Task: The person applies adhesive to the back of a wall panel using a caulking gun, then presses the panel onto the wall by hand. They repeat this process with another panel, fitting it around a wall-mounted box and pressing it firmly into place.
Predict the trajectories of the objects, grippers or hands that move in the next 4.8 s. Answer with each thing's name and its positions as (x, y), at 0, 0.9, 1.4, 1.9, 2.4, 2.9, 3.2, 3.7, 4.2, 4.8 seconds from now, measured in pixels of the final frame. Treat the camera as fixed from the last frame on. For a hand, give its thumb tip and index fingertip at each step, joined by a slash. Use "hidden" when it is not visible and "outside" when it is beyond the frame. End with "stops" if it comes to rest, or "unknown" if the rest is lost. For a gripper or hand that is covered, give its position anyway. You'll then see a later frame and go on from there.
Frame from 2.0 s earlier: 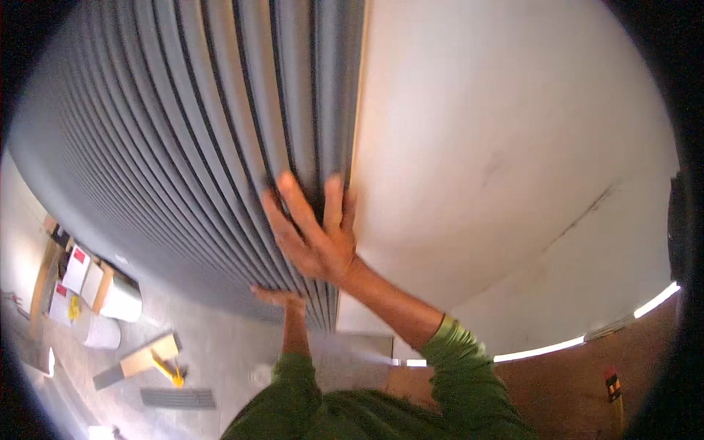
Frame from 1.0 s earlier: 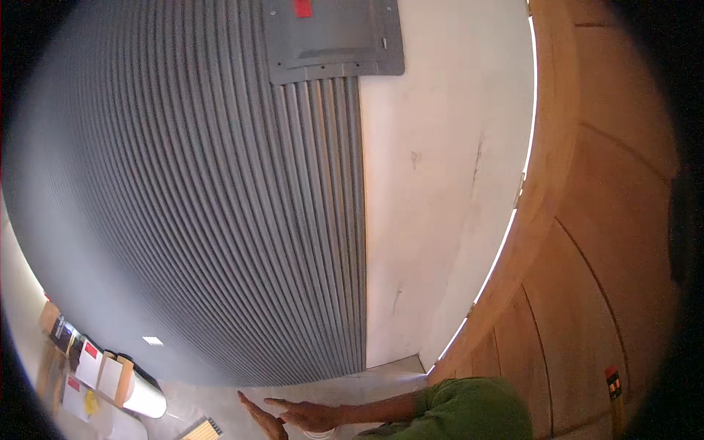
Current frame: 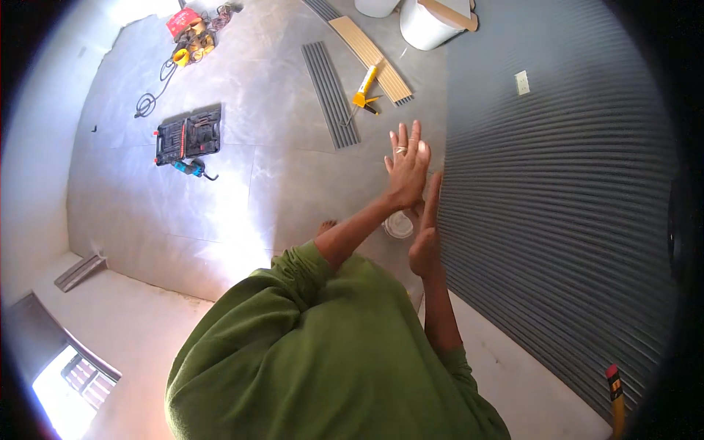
left hand: (439, 161)/(423, 127) (378, 124)/(379, 91) (267, 31)/(272, 31) (331, 16)/(355, 22) (304, 18)/(317, 12) outside/(288, 2) (240, 12)/(238, 9) (230, 70)/(227, 72) (221, 66)/(217, 71) (229, 69)/(225, 74)
right hand: (440, 227)/(436, 177) (367, 141)/(361, 128) (272, 45)/(293, 32) (385, 28)/(376, 36) (284, 5)/(305, 15) (364, 33)/(373, 53) (326, 151)/(324, 164) (302, 179)/(298, 192) (302, 172)/(300, 184) (297, 175)/(298, 188)

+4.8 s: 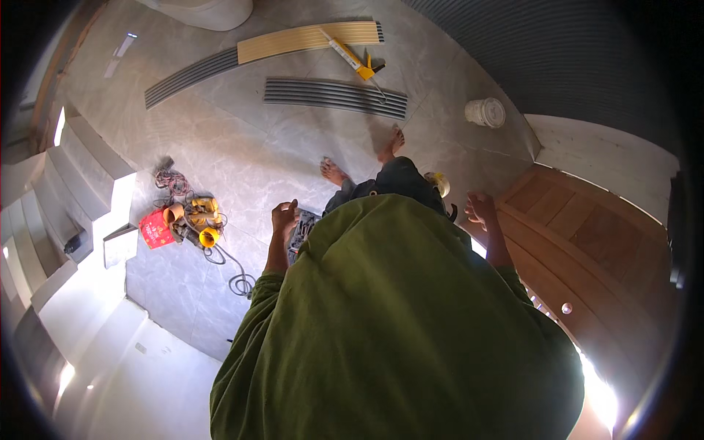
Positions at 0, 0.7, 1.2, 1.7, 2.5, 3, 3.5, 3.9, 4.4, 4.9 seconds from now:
yellow caulking gun: (355, 64) (355, 64) (355, 64) (355, 64) (348, 63) (343, 54) (354, 51) (356, 48) (358, 43) (358, 43)
left hand: (296, 198)/(294, 202) (293, 202)/(291, 207) (295, 189)/(289, 192) (292, 109)/(277, 113) (348, 57)/(341, 57) (356, 48)/(349, 50) (370, 44)/(362, 47) (368, 45)/(361, 46) (372, 40)/(365, 42) (373, 41)/(365, 42)
right hand: (468, 189)/(469, 191) (468, 185)/(467, 188) (451, 180)/(452, 184) (380, 109)/(378, 111) (388, 103)/(398, 94) (348, 96)/(356, 70) (361, 81)/(366, 64) (364, 78)/(365, 62) (364, 72)/(367, 59) (363, 70)/(367, 60)

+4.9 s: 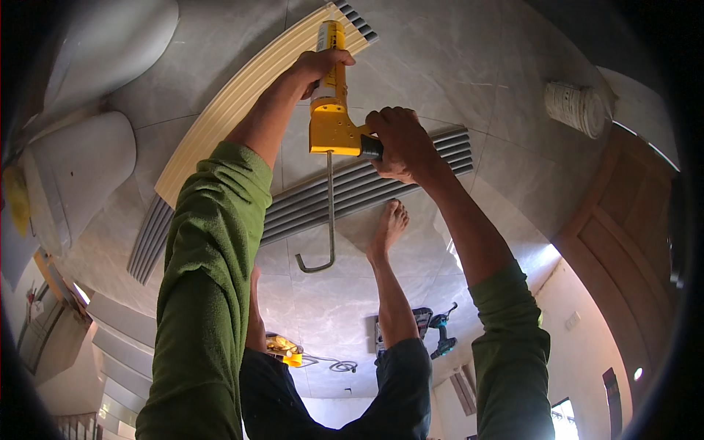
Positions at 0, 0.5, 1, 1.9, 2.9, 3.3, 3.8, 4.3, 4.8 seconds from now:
yellow caulking gun: (330, 99) (342, 124) (345, 140) (277, 141) (274, 196) (273, 212) (251, 216) (221, 195) (212, 217)
left hand: (354, 59)/(339, 63) (366, 82)/(353, 85) (372, 101)/(359, 101) (304, 94)/(295, 102) (293, 154)/(287, 157) (291, 171)/(286, 174) (266, 174)/(264, 177) (239, 150)/(237, 157) (225, 176)/(228, 178)
right hand: (376, 152)/(372, 126) (383, 180)/(382, 153) (379, 200)/(380, 174) (327, 198)/(324, 168) (325, 242)/(319, 228) (320, 258)/(317, 244) (302, 259)/(297, 245) (274, 233)/(267, 218) (267, 251)/(260, 237)

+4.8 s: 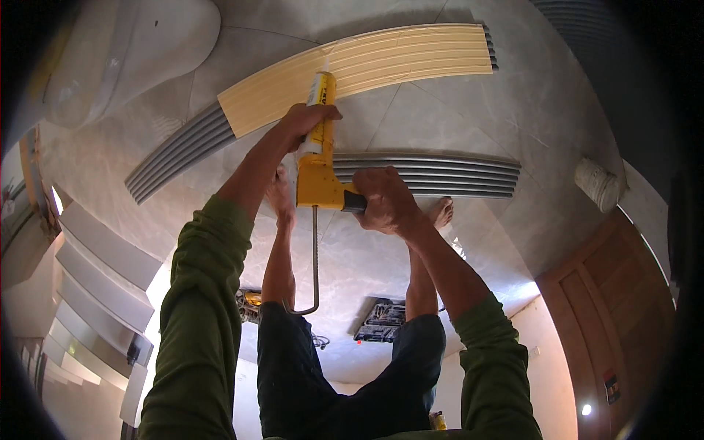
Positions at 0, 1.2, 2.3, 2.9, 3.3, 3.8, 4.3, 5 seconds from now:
yellow caulking gun: (317, 148) (319, 195) (270, 152) (269, 192) (274, 203) (269, 207) (246, 191) (226, 172)
left hand: (340, 115)/(328, 117) (337, 157)/(329, 163) (288, 114)/(284, 120) (279, 155)/(277, 161) (283, 167)/(282, 172) (276, 170)/(277, 175) (252, 157)/(255, 161) (235, 135)/(236, 139)
right hand: (357, 203)/(360, 188) (358, 245)/(360, 231) (315, 200)/(314, 182) (314, 237)/(312, 219) (319, 246)/(315, 228) (314, 247)/(307, 229) (294, 230)/(288, 212) (270, 209)/(263, 187)

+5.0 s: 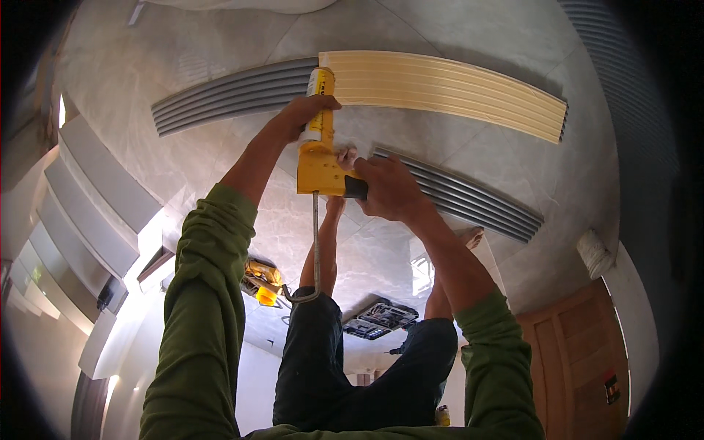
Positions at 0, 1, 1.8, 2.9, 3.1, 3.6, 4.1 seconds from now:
yellow caulking gun: (317, 137) (321, 192) (383, 182) (492, 189) (491, 189) (489, 187) (485, 184)
left hand: (340, 103)/(330, 106) (336, 153)/(332, 157) (413, 156)/(400, 152) (516, 177)/(504, 171) (516, 177)/(503, 169) (514, 175)/(503, 169) (510, 173)/(497, 167)
right hand: (358, 194)/(359, 170) (364, 243)/(364, 224) (395, 246)/(406, 213) (477, 240)/(493, 230) (478, 239)/(493, 228) (476, 238)/(490, 226) (470, 239)/(486, 222)

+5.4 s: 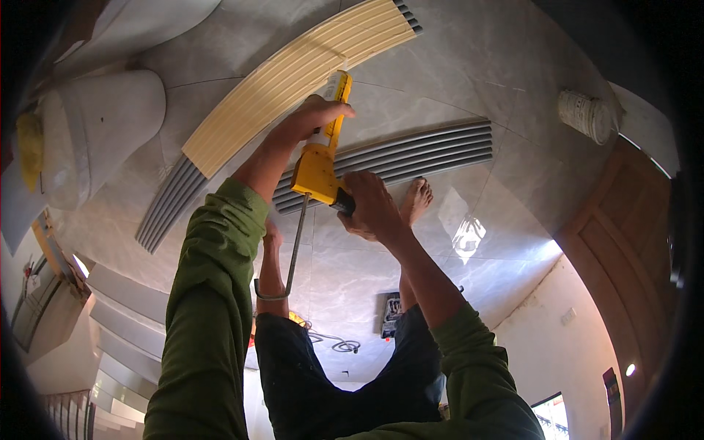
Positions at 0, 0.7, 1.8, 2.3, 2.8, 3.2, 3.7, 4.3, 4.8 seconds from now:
yellow caulking gun: (323, 141) (362, 133) (308, 221) (377, 232) (394, 231) (381, 219) (380, 216) (349, 234) (349, 234)
longer fluted wall panel with tan back: (284, 76) (284, 76) (284, 76) (284, 76) (284, 76) (284, 76) (284, 76) (284, 76) (269, 93)
shorter gray fluted wall panel with tan back: (380, 162) (380, 162) (380, 162) (372, 162) (380, 179) (366, 160) (358, 159) stops
left hand: (352, 107)/(341, 118) (381, 108)/(363, 113) (319, 230)/(319, 212) (350, 176)/(343, 142) (357, 202)/(356, 191) (355, 185)/(360, 174) (268, 182)/(256, 179) (186, 166)/(205, 165) (173, 176)/(200, 169)
right hand: (343, 209)/(347, 175) (340, 204)/(350, 182) (302, 234)/(318, 204) (366, 238)/(380, 224) (382, 238)/(397, 222) (369, 225)/(381, 209) (376, 215)/(391, 203) (307, 92)/(314, 96) (304, 92)/(308, 95)

